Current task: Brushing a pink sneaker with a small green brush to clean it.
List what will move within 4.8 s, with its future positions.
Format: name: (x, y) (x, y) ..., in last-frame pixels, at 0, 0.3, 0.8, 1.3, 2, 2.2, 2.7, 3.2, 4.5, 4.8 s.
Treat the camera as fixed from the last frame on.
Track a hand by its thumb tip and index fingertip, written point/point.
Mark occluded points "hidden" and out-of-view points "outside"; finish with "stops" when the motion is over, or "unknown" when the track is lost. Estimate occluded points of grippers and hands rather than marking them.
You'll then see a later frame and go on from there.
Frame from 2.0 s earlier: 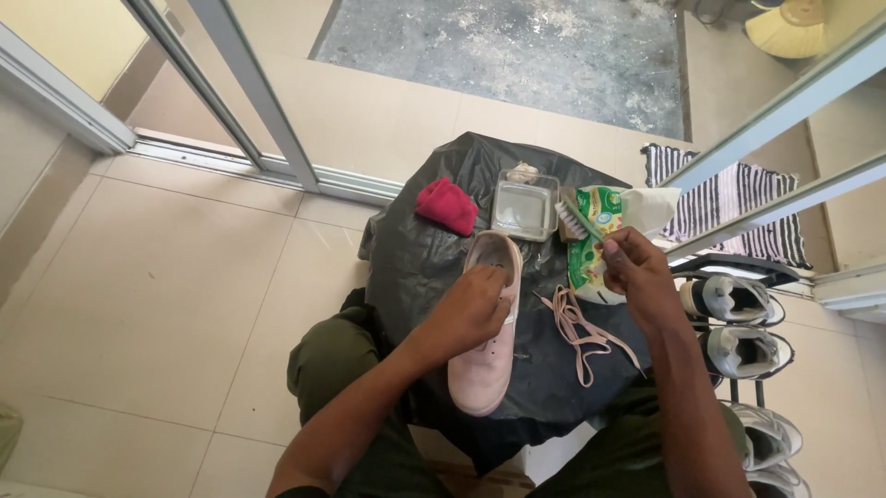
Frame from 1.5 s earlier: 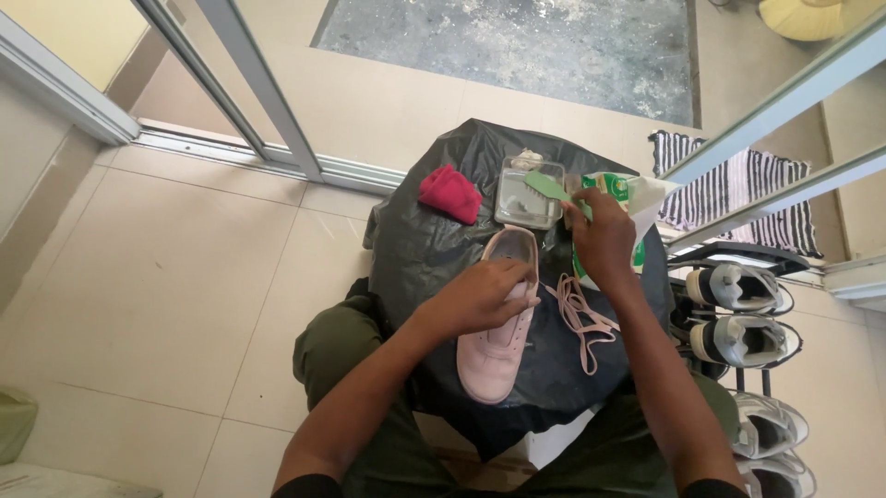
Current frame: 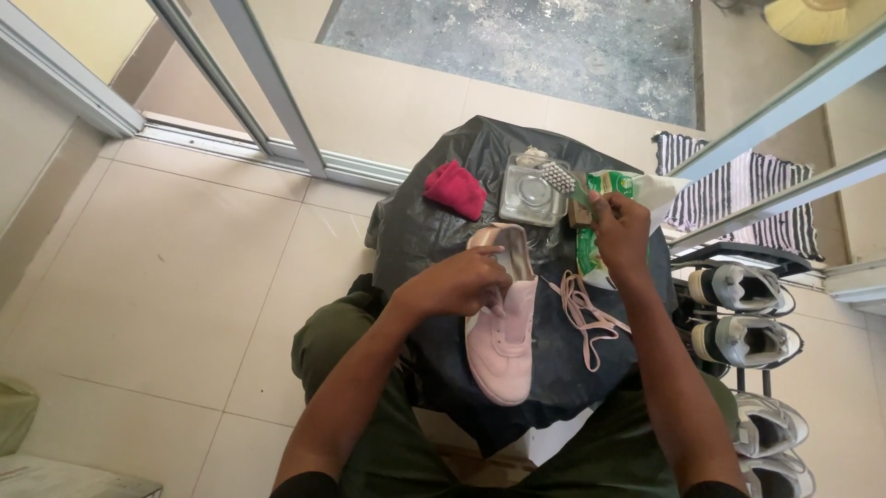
pink sneaker: (501, 314) (496, 305) (487, 281) (478, 261) (478, 254) (481, 250) (483, 244) (483, 244) (481, 248) (485, 254)
small green brush: (574, 192) (569, 188) (572, 191) (595, 225) (557, 261) (537, 271) (566, 242) (579, 228) (568, 239) (563, 252)
left hand: (492, 302)/(501, 298) (496, 302)/(501, 294) (493, 271)/(494, 263) (482, 245)/(479, 237) (481, 232)/(479, 225) (482, 231)/(480, 224) (485, 225)/(481, 221) (489, 224)/(485, 223) (488, 222)/(478, 227) (496, 233)/(486, 234)
right hand: (594, 192)/(589, 212) (575, 198)/(583, 199) (574, 201)/(585, 194) (607, 235)/(614, 225) (566, 268)/(575, 258) (547, 271)/(556, 262) (577, 256)/(581, 247) (590, 246)/(594, 243) (581, 254)/(586, 250) (576, 262)/(580, 255)

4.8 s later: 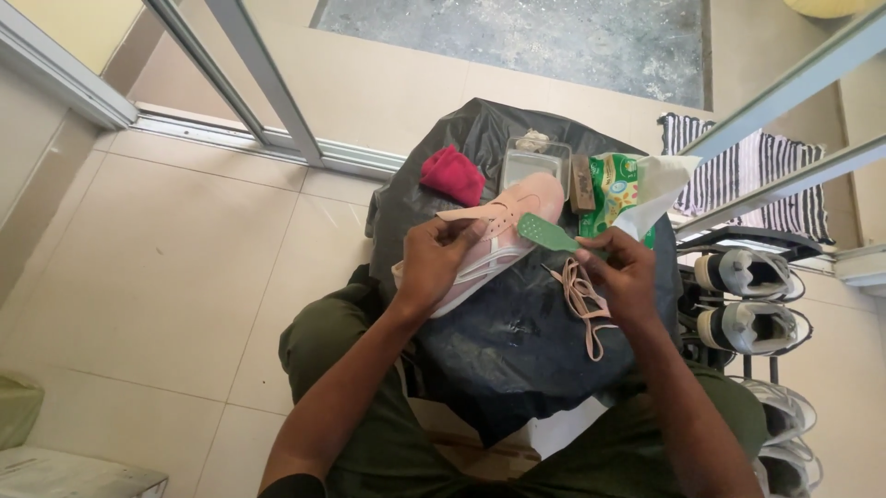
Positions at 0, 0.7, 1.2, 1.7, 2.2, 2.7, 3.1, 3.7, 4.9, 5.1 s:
pink sneaker: (482, 245) (480, 263) (486, 265) (484, 268) (487, 264) (488, 266) (489, 270) (488, 262) (506, 250) (511, 259)
small green brush: (563, 241) (549, 269) (532, 289) (525, 293) (547, 270) (548, 267) (542, 276) (534, 280) (521, 300) (570, 257)
left hand: (492, 223)/(483, 223) (498, 246)/(492, 244) (499, 281)/(488, 282) (517, 283)/(510, 272) (554, 270)/(522, 264) (555, 281)/(529, 279) (547, 286)/(529, 292) (523, 284)/(518, 254) (502, 280)/(518, 244) (520, 292)/(522, 277)
right hand: (576, 252)/(582, 244) (558, 285)/(546, 255) (531, 313)/(533, 290) (526, 314)/(532, 293) (539, 289)/(548, 273) (540, 292)/(550, 286) (531, 306)/(540, 292) (527, 306)/(537, 280) (513, 333)/(525, 306) (568, 288)/(571, 265)

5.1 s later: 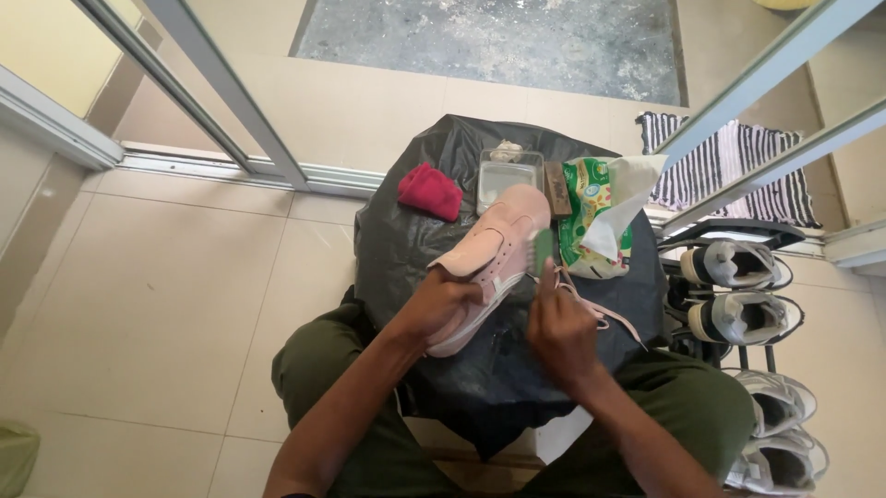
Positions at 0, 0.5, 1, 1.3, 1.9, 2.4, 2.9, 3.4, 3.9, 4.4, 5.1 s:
pink sneaker: (483, 267) (473, 266) (481, 279) (494, 299) (481, 285) (473, 286) (470, 286) (471, 289) (479, 292) stops
small green brush: (543, 260) (505, 313) (578, 261) (583, 265) (614, 257) (578, 269) (570, 250) (540, 311) (528, 316) (540, 314) (530, 325)
left hand: (495, 299)/(495, 284) (474, 293)/(487, 244) (509, 305)/(511, 299) (515, 330)/(515, 333) (473, 320)/(471, 317) (425, 302)/(459, 294) (495, 311)/(496, 297) (489, 261)/(463, 229) (492, 267)/(497, 244) (486, 324)/(501, 309) (483, 332)/(501, 326)
right hand: (544, 290)/(544, 268) (511, 346)/(507, 317) (580, 289)/(585, 261) (582, 293)/(590, 265) (616, 283)/(621, 255) (587, 297)/(590, 260) (583, 264)/(573, 235) (549, 310)/(544, 304) (536, 319)/(537, 303) (550, 316)/(549, 301) (535, 325)/(536, 315)

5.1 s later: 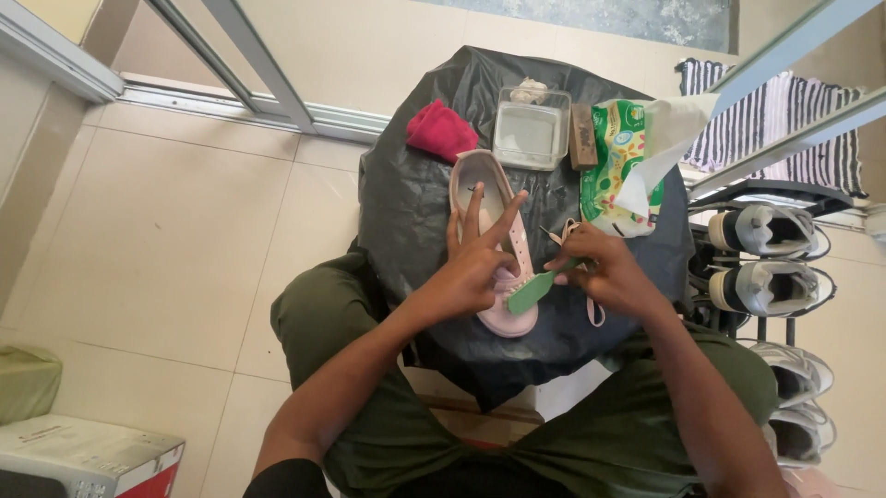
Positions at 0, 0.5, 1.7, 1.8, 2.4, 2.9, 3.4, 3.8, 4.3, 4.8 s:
small green brush: (544, 282) (553, 275) (526, 293) (515, 298) (544, 280) (548, 276) (542, 281) (524, 294) (540, 282) (539, 287)
right hand: (550, 283)/(552, 272) (563, 275)/(569, 267) (536, 292)/(540, 275) (524, 297)/(531, 279) (551, 278)/(565, 268) (560, 273)/(572, 259) (548, 277)/(562, 266) (533, 294)/(543, 282) (546, 282)/(563, 268) (548, 282)/(565, 279)

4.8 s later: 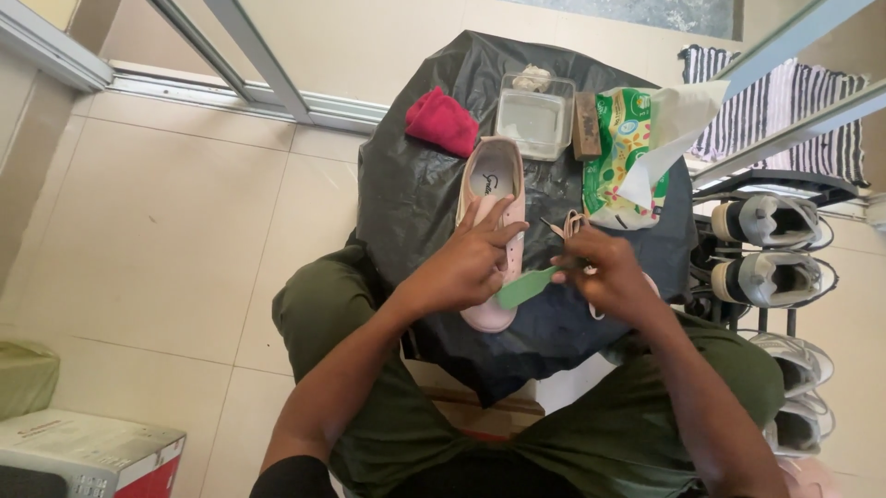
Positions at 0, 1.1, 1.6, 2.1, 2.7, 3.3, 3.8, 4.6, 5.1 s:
small green brush: (541, 279) (519, 288) (592, 256) (595, 241) (565, 252) (540, 248) (536, 248) (590, 229) (582, 240)
left hand: (500, 279)/(501, 273) (504, 280)/(505, 274) (496, 272)/(500, 280) (485, 233)/(497, 198) (487, 223)/(484, 196) (476, 231)/(481, 197) (478, 251)/(481, 237) (475, 214)/(482, 200) (473, 203)/(505, 195)
right hand: (551, 274)/(568, 272) (532, 285)/(545, 284) (607, 259)/(622, 251) (609, 248)/(618, 237) (579, 255)/(582, 237) (565, 254)/(563, 257) (557, 256)/(553, 249) (600, 238)/(611, 221) (594, 247)/(601, 227)

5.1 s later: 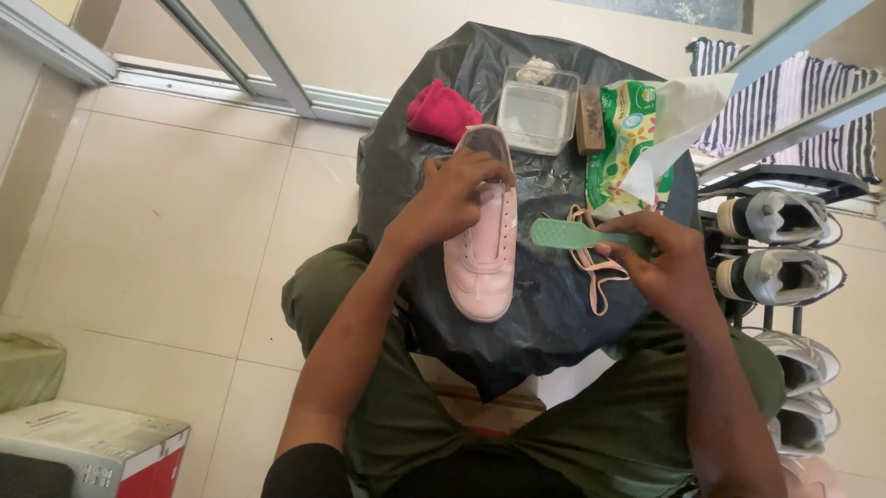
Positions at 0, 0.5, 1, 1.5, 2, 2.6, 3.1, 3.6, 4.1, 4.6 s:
small green brush: (584, 237) (572, 251) (556, 259) (533, 277) (523, 279) (553, 273) (548, 270) (546, 269) (542, 265) (538, 268)
left hand: (475, 199)/(507, 191) (463, 193)/(495, 195) (479, 187)/(493, 175) (488, 264)/(468, 267) (475, 256)/(445, 257) (478, 258)/(445, 254) (478, 255)/(445, 254) (478, 257)/(444, 256) (482, 263)/(444, 256) (479, 265)/(445, 254)
right hand: (596, 244)/(603, 223) (593, 256)/(592, 236) (580, 259)/(575, 241) (555, 272)/(551, 256) (551, 282)/(548, 263) (578, 270)/(585, 256) (571, 269)/(582, 257) (564, 264)/(573, 249) (561, 260)/(569, 249) (549, 267)/(566, 253)

